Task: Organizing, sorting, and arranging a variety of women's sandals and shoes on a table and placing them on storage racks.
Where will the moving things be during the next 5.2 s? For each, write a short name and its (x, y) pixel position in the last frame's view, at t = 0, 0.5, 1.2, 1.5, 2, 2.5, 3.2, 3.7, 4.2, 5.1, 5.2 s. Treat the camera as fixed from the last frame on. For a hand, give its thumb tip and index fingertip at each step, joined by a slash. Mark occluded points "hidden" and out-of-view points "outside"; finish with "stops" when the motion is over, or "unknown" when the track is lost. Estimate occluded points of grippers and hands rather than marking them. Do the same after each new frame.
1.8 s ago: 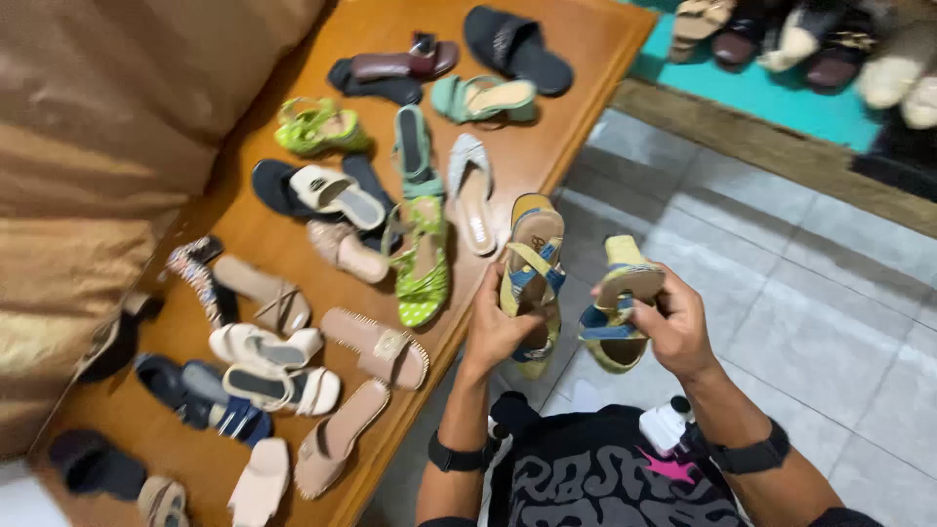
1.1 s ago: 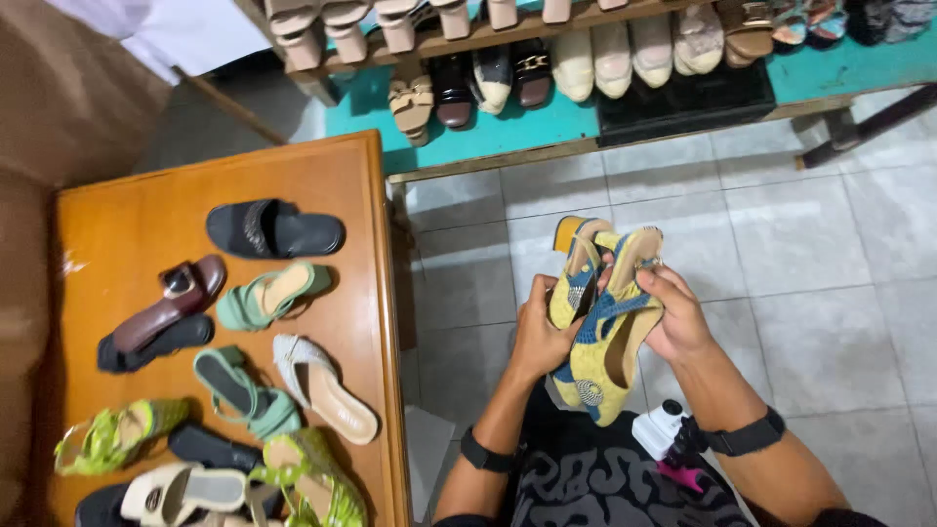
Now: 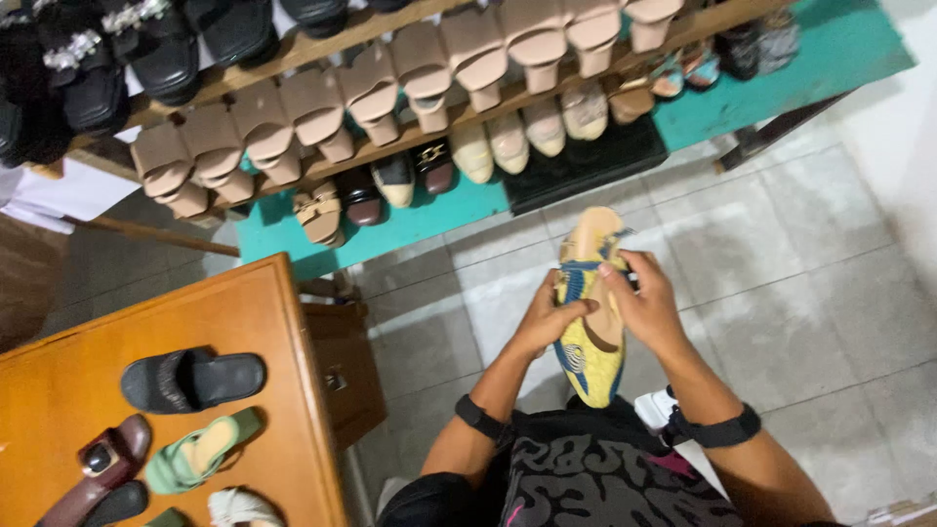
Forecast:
yellow and blue slingback heel: (567, 263) (500, 267) (351, 301) (343, 259) (337, 246) (337, 276) (338, 340) (353, 357) (357, 352) (368, 313) (375, 309)
yellow and blue slingback heel: (591, 310) (545, 302) (392, 308) (385, 269) (376, 252) (359, 295) (353, 239) (321, 311) (306, 317) (355, 272) (360, 265)
left hand: (593, 305)/(582, 277) (540, 299)/(523, 278) (372, 299)/(365, 294) (363, 266)/(340, 272) (357, 254)/(333, 261) (347, 282)/(342, 275) (305, 317)/(323, 307) (305, 311)/(317, 294) (298, 311)/(318, 294) (345, 270)/(329, 275) (350, 263)/(329, 269)
right hand: (605, 270)/(615, 255) (562, 312)/(555, 290) (393, 295)/(391, 297) (392, 278)/(392, 276) (386, 278)/(381, 263) (321, 245)/(285, 206) (379, 277)/(385, 282) (344, 321)/(347, 326) (328, 320)/(338, 333) (383, 282)/(373, 297) (393, 276)/(380, 293)

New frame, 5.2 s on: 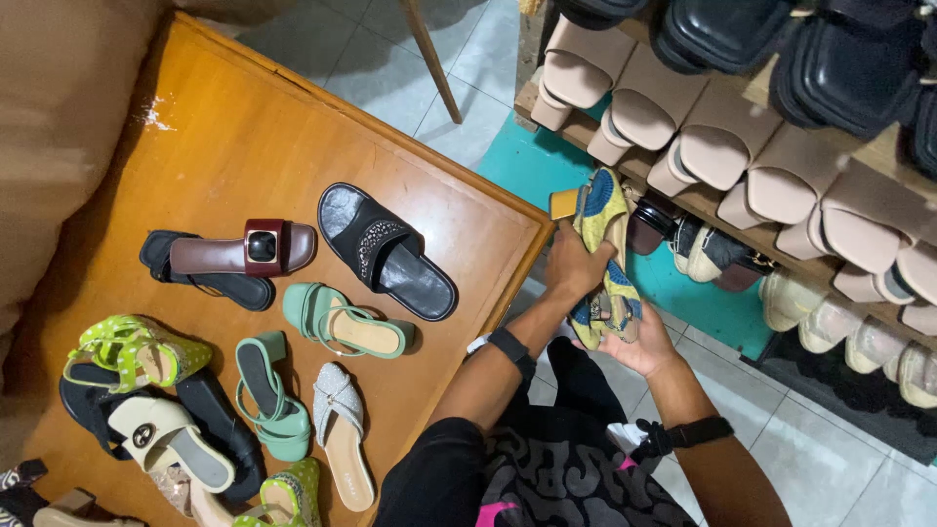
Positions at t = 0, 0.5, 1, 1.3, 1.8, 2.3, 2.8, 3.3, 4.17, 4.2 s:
yellow and blue slingback heel: (584, 305) (596, 278) (589, 251) (587, 230) (571, 192) (563, 178) (560, 171) (548, 150) (556, 136) (557, 135)
yellow and blue slingback heel: (608, 249) (618, 235) (614, 220) (615, 209) (595, 178) (584, 168) (580, 162) (564, 142) (571, 142) (572, 141)
left hand: (609, 246)/(567, 219) (633, 236)/(577, 220) (615, 220)/(573, 203) (609, 205)/(568, 189) (575, 160)/(556, 163) (568, 163)/(556, 151) (564, 155)/(544, 147) (555, 157)/(543, 150) (544, 161)/(543, 151) (544, 160)/(544, 150)
right hand: (629, 290)/(596, 289) (640, 276)/(606, 279) (632, 255)/(595, 256) (631, 226)/(597, 227) (609, 181)/(580, 182) (603, 168)/(578, 167) (598, 156)/(578, 156) (578, 146)/(563, 152) (570, 146)/(569, 159) (571, 146)/(567, 161)

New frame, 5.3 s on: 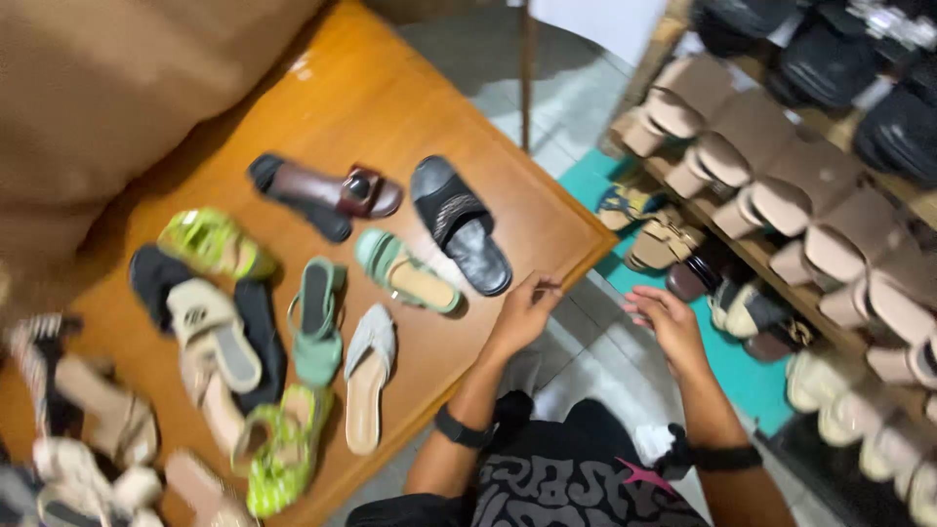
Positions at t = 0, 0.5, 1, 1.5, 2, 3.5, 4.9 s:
left hand: (557, 291)/(556, 284) outside outside outside outside outside outside
right hand: (642, 301)/(633, 293) (536, 387)/(526, 372) outside outside outside outside outside

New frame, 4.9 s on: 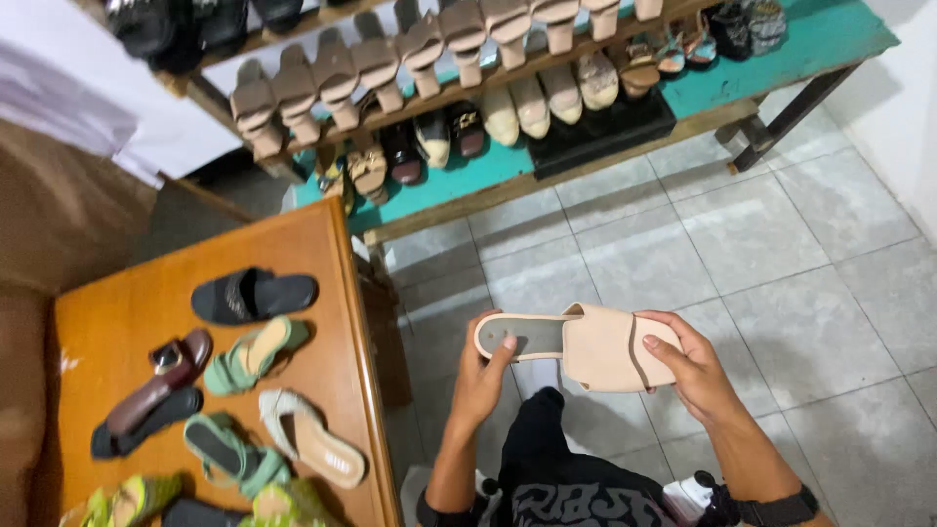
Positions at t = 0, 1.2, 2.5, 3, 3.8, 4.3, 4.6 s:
pale pink block-heel mule: (583, 348) (659, 73) outside outside outside outside outside
left hand: (510, 337)/(501, 314) outside outside outside outside outside outside
right hand: (646, 338)/(634, 319) outside outside outside outside outside outside

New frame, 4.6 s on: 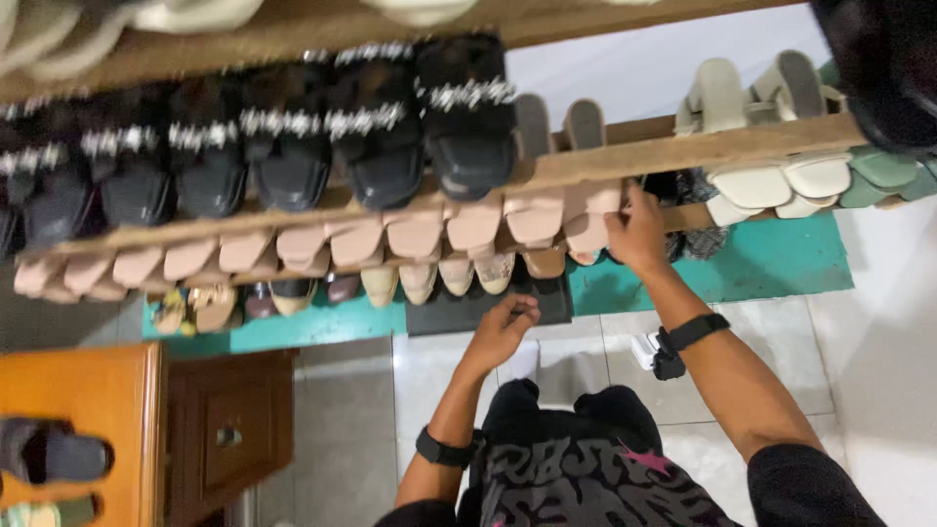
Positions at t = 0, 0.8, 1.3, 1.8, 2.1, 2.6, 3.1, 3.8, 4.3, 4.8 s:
left hand: (531, 315)/(532, 304) outside outside outside outside outside outside outside outside outside
right hand: (609, 215)/(628, 180) (564, 437)/(556, 422) outside outside outside outside outside outside outside outside

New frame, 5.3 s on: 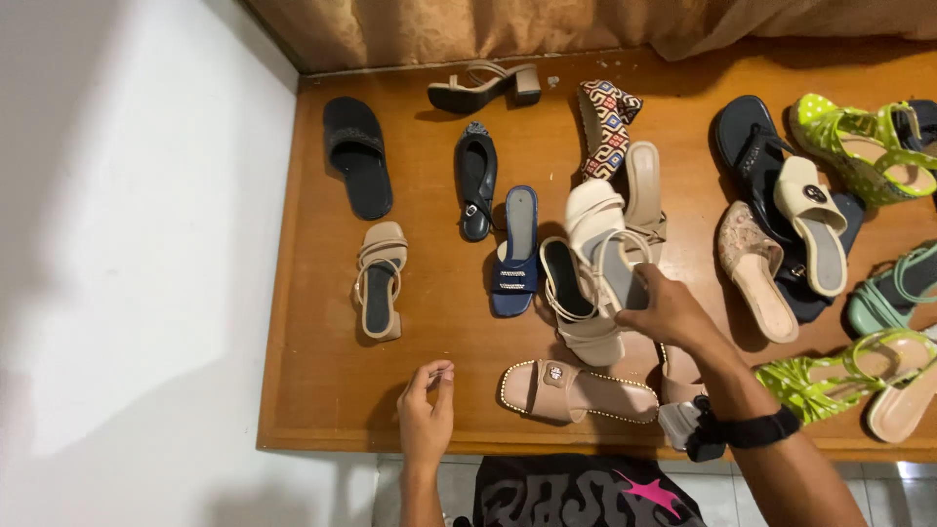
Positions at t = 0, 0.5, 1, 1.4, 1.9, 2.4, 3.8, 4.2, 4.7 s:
cream strappy heeled sandal: (608, 244) (579, 281) (580, 273) (576, 287) stops
pink studded slide with flower ornament: (578, 392) (578, 392) (578, 392) (578, 392) (577, 394) (540, 385) (488, 381) stops
pink studded slide with gold ornament: (679, 373) (679, 373) (679, 373) (679, 373) (669, 364) (705, 343) (538, 375) (531, 380) (528, 374)
left hand: (448, 371)/(448, 363) (451, 378)/(451, 370) (456, 384)/(455, 378) (480, 387)/(476, 380) (553, 401)/(532, 368) (519, 387)/(502, 376) (455, 386)/(438, 374) stops
right hand: (618, 317)/(637, 274) (594, 348)/(609, 303) (592, 339)/(607, 293) (618, 355)/(631, 306) (679, 412)/(673, 382) (742, 408)/(725, 366) (577, 402)/(537, 349) (559, 415)/(540, 351) (559, 402)/(536, 345)

